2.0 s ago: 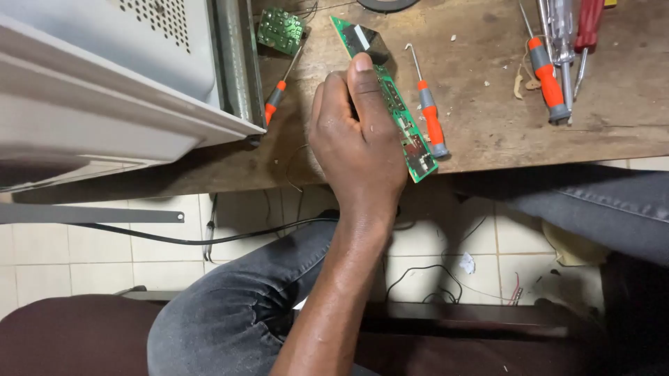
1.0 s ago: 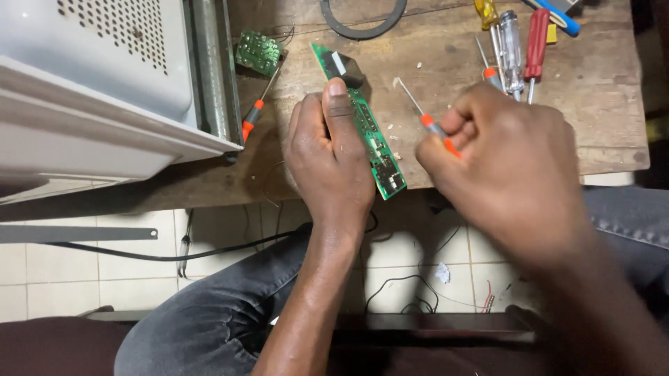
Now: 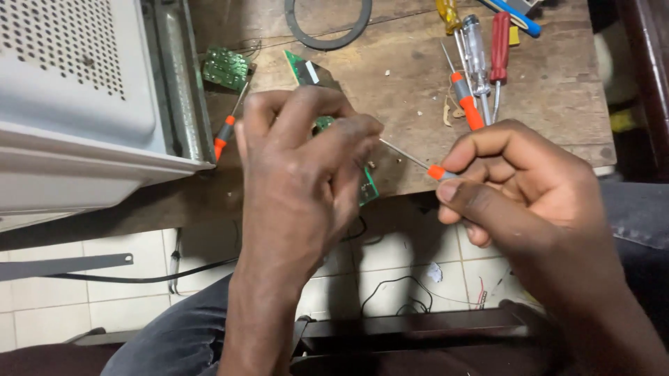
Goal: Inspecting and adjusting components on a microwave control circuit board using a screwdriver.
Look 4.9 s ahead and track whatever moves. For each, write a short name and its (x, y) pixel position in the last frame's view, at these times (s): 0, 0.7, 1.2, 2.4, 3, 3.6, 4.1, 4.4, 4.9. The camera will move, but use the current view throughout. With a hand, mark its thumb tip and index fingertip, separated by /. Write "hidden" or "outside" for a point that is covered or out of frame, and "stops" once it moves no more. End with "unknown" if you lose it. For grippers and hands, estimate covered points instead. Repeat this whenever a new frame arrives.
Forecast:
green and white control circuit board with display: (329, 125) (337, 131) (333, 130) (322, 127) (281, 138) (280, 138) (281, 140) (277, 143) (275, 144)
small orange and grey screwdriver: (446, 178) (399, 203) (384, 203) (401, 176) (374, 214) (366, 218) stops
left hand: (348, 136)/(369, 121) (316, 104)/(331, 115) (304, 104)/(325, 128) (267, 95)/(317, 83) (234, 87)/(267, 87) (230, 89)/(262, 87) (234, 92)/(263, 82) (227, 96)/(266, 105) (223, 99)/(262, 104)
right hand: (444, 189)/(451, 173) (388, 204)/(385, 201) (375, 202)/(378, 195) (382, 185)/(389, 180) (370, 214)/(366, 204) (362, 217)/(357, 210) (359, 211)/(355, 212) stops

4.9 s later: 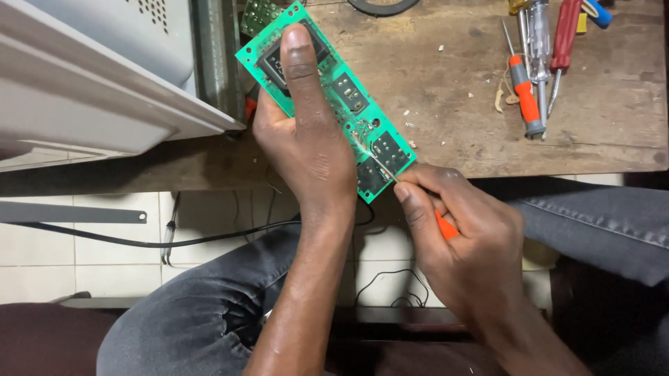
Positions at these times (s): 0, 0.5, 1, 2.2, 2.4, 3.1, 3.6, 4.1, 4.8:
green and white control circuit board with display: (330, 102) (332, 104) (334, 103) (332, 104) (334, 104) (344, 94) (343, 105) (372, 109) (373, 104)
small orange and grey screwdriver: (412, 193) (411, 191) (410, 186) (408, 187) (409, 183) (440, 165) (472, 182) (489, 184) (483, 173)
left hand: (289, 41)/(321, 56) (288, 40)/(322, 62) (292, 39)/(327, 68) (291, 38)/(326, 69) (291, 39)/(326, 67) (281, 39)/(304, 37) (290, 45)/(300, 43) (353, 40)/(293, 35) (337, 32)/(308, 36)
right hand: (408, 188)/(402, 186) (404, 181)/(395, 184) (402, 183)/(396, 183) (400, 184)/(397, 176) (400, 185)/(396, 175) (437, 163)/(434, 161) (431, 178)/(441, 157) (448, 159)/(460, 153) (447, 159)/(455, 153)

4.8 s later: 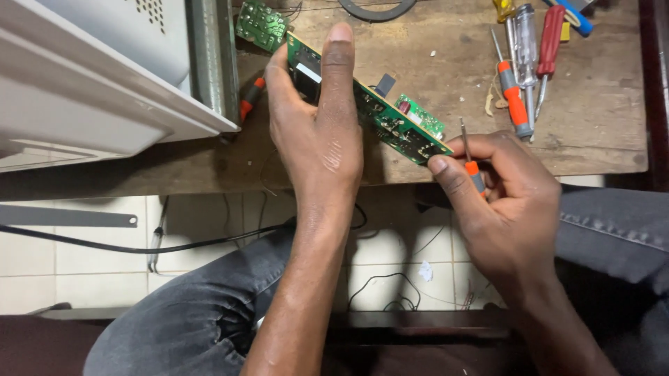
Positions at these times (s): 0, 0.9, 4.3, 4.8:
green and white control circuit board with display: (368, 108) (361, 102) (326, 141) (355, 126)
small orange and grey screwdriver: (475, 175) (467, 178) hidden (491, 140)
left hand: (335, 36)/(304, 40) (329, 37)/(292, 52) (240, 151)/(242, 126) (340, 147)/(286, 105)
right hand: (440, 162)/(448, 156) (434, 163)/(433, 157) unknown

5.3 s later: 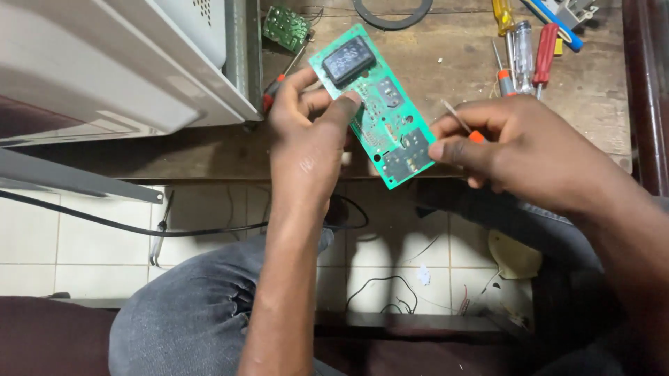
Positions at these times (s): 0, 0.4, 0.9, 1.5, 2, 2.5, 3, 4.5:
green and white control circuit board with display: (374, 108) (378, 118) (375, 117) (375, 118) (376, 116) (381, 106) (379, 102) (395, 102)
small orange and grey screwdriver: (481, 141) (458, 151) (447, 148) (444, 151) (439, 150) (447, 143) (458, 128) (457, 120)
left hand: (348, 95)/(329, 70) (353, 96)/(347, 64) (351, 90)/(349, 53) (354, 90)/(368, 78) (377, 112)/(377, 83) (379, 135)/(361, 86) (363, 121)/(369, 89) (385, 138)/(377, 108)
right hand: (431, 150)/(433, 162) (445, 160)/(420, 150) (432, 154)/(408, 135) (430, 160)/(413, 140) (435, 162)/(415, 146) (444, 148)/(426, 140) (453, 137)/(436, 118) (464, 116)/(439, 111)

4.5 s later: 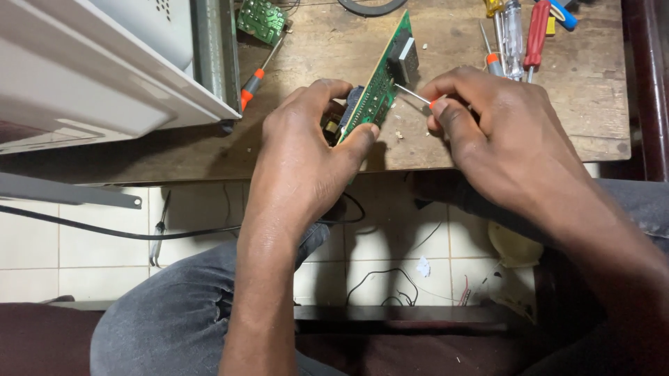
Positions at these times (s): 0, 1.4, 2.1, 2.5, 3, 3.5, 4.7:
green and white control circuit board with display: (374, 94) (369, 96) (366, 103) (368, 104) (368, 105) stops
small orange and grey screwdriver: (441, 110) (492, 79) (445, 120) (432, 133) stops
left hand: (365, 132)/(357, 101) (363, 141)/(359, 83) (358, 151)/(353, 81) (347, 162)/(358, 84) (338, 170)/(336, 84) (328, 175)/(325, 129) (333, 182)/(329, 127)
right hand: (448, 106)/(422, 100) (471, 81)/(486, 81) (429, 136)/(429, 120) (418, 138)/(415, 137) (419, 138)/(419, 123) (421, 137)/(420, 122) (419, 143)/(419, 128)

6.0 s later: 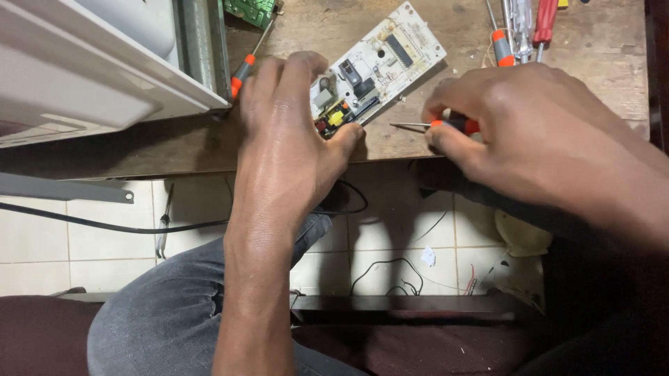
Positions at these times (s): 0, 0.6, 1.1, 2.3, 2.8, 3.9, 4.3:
green and white control circuit board with display: (370, 73) (365, 71) (374, 71) (376, 75) (386, 95) stops
small orange and grey screwdriver: (444, 125) (468, 65) (472, 76) (469, 90) (459, 84) (457, 90) (453, 92)
left hand: (352, 134)/(326, 75) (363, 138)/(343, 60) (369, 127)/(349, 48) (368, 129)/(353, 54) (384, 148)/(375, 72) (385, 150)/(384, 74) (385, 149)/(384, 73)
right hand: (437, 131)/(432, 123) (457, 83)/(476, 61) (454, 87)/(462, 68) (460, 103)/(459, 77) (422, 108)/(421, 40) (428, 96)/(423, 47) (430, 99)/(428, 45)

